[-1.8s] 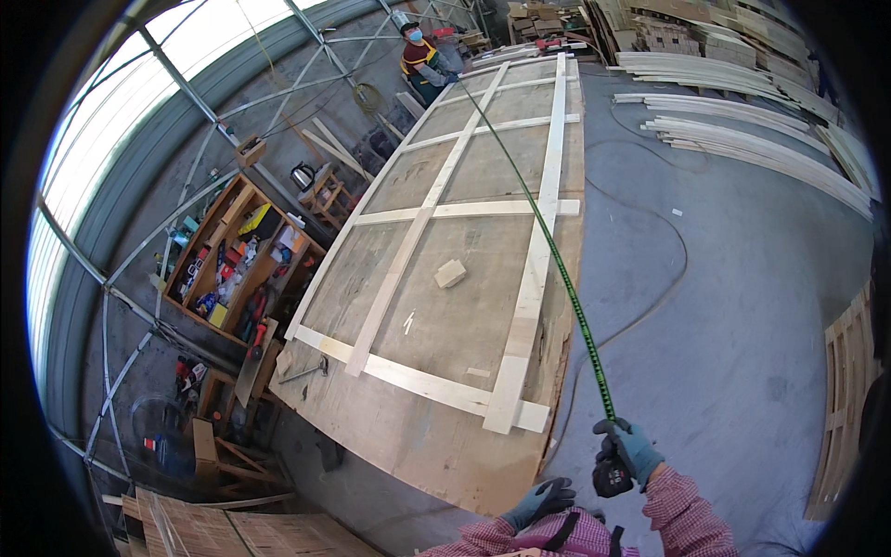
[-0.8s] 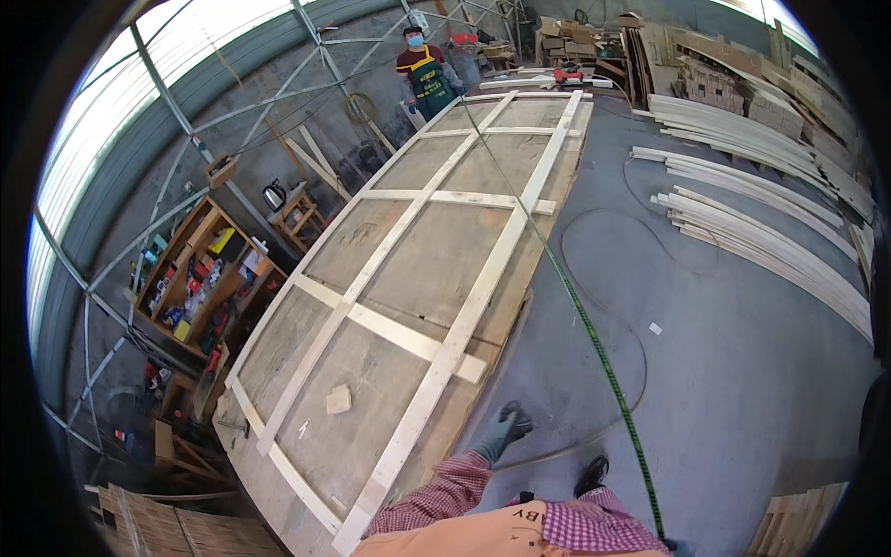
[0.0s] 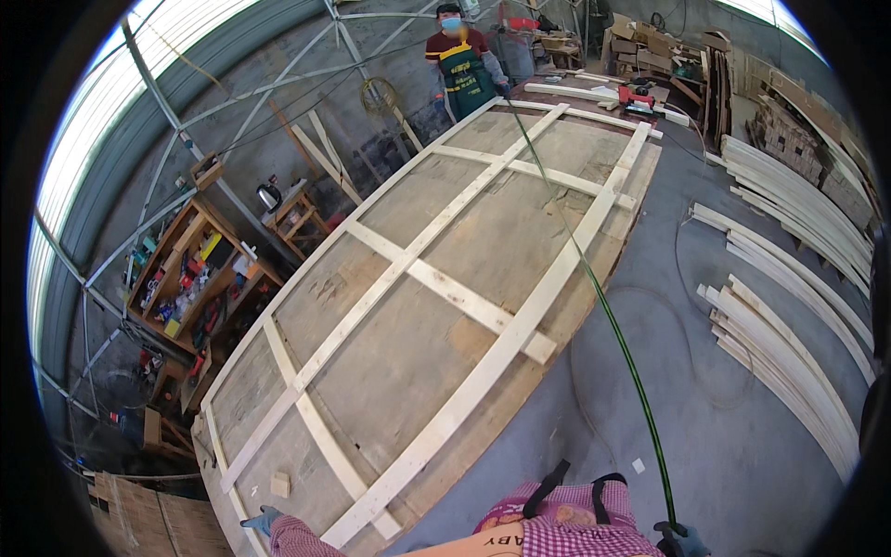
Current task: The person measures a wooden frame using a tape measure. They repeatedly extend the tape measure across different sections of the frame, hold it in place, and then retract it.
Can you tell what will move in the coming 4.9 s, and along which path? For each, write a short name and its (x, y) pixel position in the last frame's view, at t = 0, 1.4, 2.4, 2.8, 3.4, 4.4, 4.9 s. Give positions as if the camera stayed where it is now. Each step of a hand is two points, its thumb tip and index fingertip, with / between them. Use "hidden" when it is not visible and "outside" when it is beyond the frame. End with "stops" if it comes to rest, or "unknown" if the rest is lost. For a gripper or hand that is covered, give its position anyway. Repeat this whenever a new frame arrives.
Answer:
black tape measure with green blade: (674, 544) (792, 284) (706, 121) (675, 110) (664, 114) (661, 120) (664, 125)
left hand: (261, 509)/(240, 525) (638, 210)/(634, 221) (611, 147)/(609, 157) (637, 149)/(633, 162) (669, 151)/(665, 159) (675, 161)/(671, 167) (664, 152)/(665, 163)
right hand: (666, 528)/(658, 528) (782, 280)/(780, 289) (696, 126)/(694, 128) (666, 113)/(663, 118) (654, 116)/(650, 119) (648, 122)/(644, 124) (653, 128)/(647, 131)

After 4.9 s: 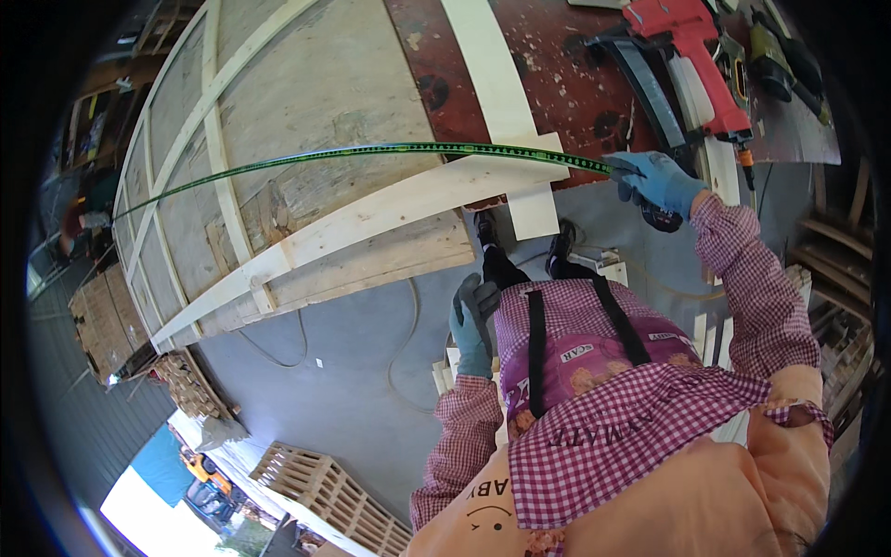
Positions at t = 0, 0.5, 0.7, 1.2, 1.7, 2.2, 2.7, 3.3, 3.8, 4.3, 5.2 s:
black tape measure with green blade: (661, 213) (656, 216) (655, 218) (656, 217) (657, 216) (652, 217) (648, 214) (637, 211) (640, 215) stops
left hand: (465, 288)/(476, 279) (508, 231)/(500, 214) (520, 226)/(509, 212) (489, 201)/(463, 167) (489, 176)/(467, 137) (498, 178)/(474, 143) (498, 178)/(477, 146) (496, 179)/(474, 145) stops
right hand: (625, 178)/(605, 158) (619, 185)/(593, 164) (618, 186)/(594, 166) (616, 185)/(593, 170) (621, 187)/(596, 170) (618, 197)/(600, 180) (607, 191)/(594, 176) (596, 188)/(578, 173) (598, 185)/(579, 169) stops

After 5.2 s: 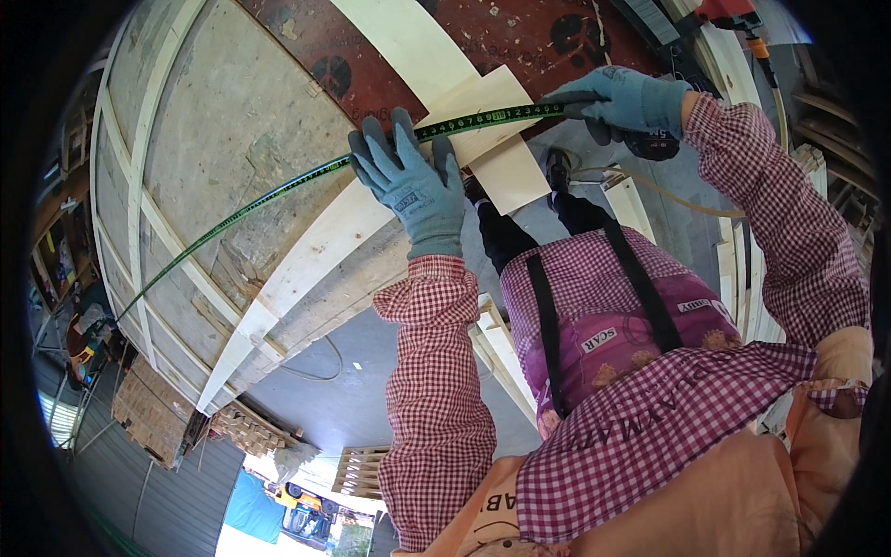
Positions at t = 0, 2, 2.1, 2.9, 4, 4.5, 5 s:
black tape measure with green blade: (651, 142) (637, 137) (638, 136) (661, 174) (576, 220) (549, 216) (543, 287)
red pneumatic nail gun: (724, 11) (724, 11) (724, 11) (724, 11) (724, 11) outside outside
left hand: (445, 146)/(399, 112) (452, 218)/(418, 206) (494, 224)/(484, 218) (499, 193)/(488, 179) (513, 181)/(531, 161) (484, 180)/(483, 164) (487, 255)/(477, 214)
right hand: (579, 108)/(546, 97) (567, 109)/(534, 101) (567, 108)/(534, 97) (589, 160)/(574, 139) outside outside unknown

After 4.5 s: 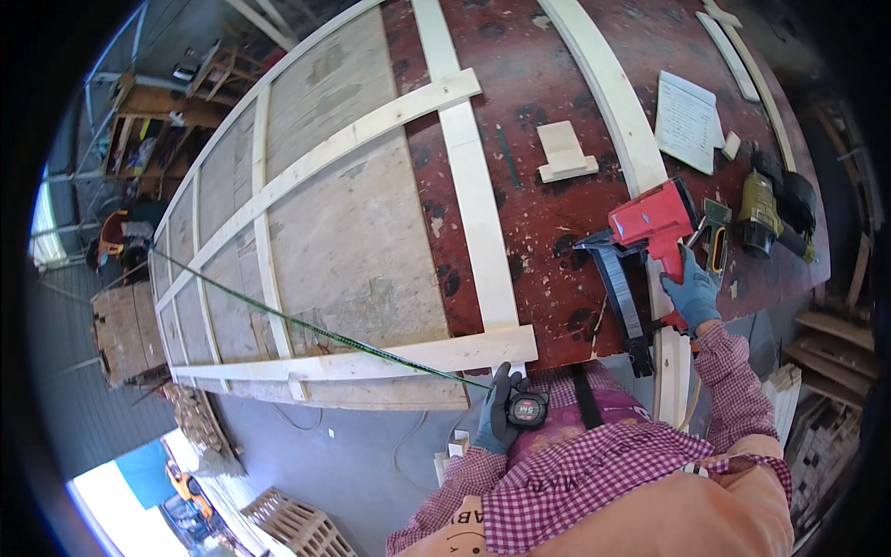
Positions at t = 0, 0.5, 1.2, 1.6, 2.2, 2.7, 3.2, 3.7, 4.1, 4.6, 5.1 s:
black tape measure with green blade: (526, 409) (507, 442) (407, 482) (394, 464) (345, 472) (297, 477) (255, 451) hidden hidden hidden (224, 406)
stepped wooden block: hidden hidden hidden hidden (172, 333) (172, 333) (172, 333) (172, 333) (174, 328) (170, 382) (237, 470)
red pneumatic nail gun: (659, 248) (662, 195) (613, 254) stops
left hand: (502, 381)/(506, 367) (487, 419)/(491, 396) (383, 461)/(394, 450) (373, 448)/(378, 437) (327, 459)/(335, 455) (283, 460)/(290, 457) (248, 441)/(254, 439) (238, 419)/(244, 419) (237, 396)/(241, 397) (230, 402)/(234, 402) (215, 393)/(219, 395)
right hand: (665, 278)/(683, 243) (680, 211)/(695, 181) (573, 296)/(578, 286) (589, 291)/(588, 287) (386, 344)/(379, 326) (278, 373)/(275, 366) (193, 354)/(189, 349) (176, 338)/(171, 335) (181, 333)/(172, 324) (168, 372)/(173, 371) (239, 477)/(247, 468)

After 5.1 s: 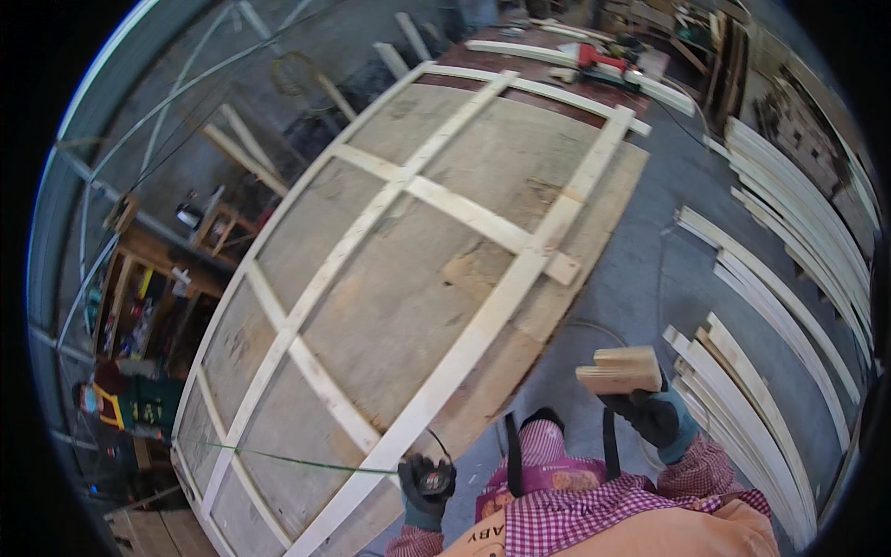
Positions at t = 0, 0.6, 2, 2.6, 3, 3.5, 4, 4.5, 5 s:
black tape measure with green blade: (434, 480) (623, 237) (656, 158) (657, 153) (655, 160) (648, 169) (651, 162) stops
stepped wooden block: (620, 372) (637, 176) (624, 120) (626, 120) (626, 123) (619, 126) (618, 133) (622, 125) (624, 122)
left hand: (404, 466)/(415, 464) (600, 209)/(613, 215) (637, 157)/(639, 159) (640, 154)/(642, 156) (636, 154)/(639, 162) (625, 161)/(639, 165) (630, 154)/(641, 159) stops
right hand: (632, 401)/(624, 359) (656, 182)/(642, 170) (627, 118)/(618, 112) (630, 118)/(620, 114) (629, 120)/(619, 116) (622, 120)/(613, 116) (623, 127)/(617, 122) (630, 127)/(619, 115) (631, 122)/(620, 113)

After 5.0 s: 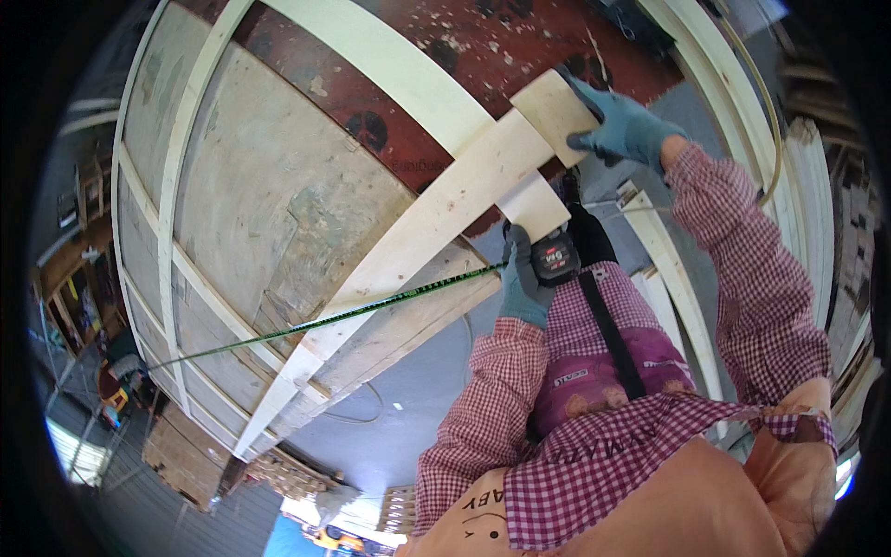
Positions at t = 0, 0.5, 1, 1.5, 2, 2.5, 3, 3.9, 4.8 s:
black tape measure with green blade: (554, 259) (561, 271) (563, 269) (568, 273) (669, 225) (650, 186) (640, 158) stops
stepped wooden block: (555, 117) (563, 137) (563, 127) (502, 15) (502, 15) (502, 15) (502, 15) hidden hidden
left hand: (513, 231)/(537, 220) (517, 248)/(536, 238) (523, 245)/(537, 235) (512, 255)/(537, 238) (620, 190)/(624, 174) (641, 163)/(618, 147) (486, 235)/(457, 216) (443, 215)/(383, 220) (456, 233)/(389, 220)
right hand: (571, 137)/(567, 77) (583, 155)/(576, 104) (587, 132)/(587, 90) (596, 53)/(582, 21) (568, 219)/(563, 194) (582, 167)/(564, 153) (577, 135)/(560, 128) (577, 137)/(552, 131) (576, 147)/(549, 133)

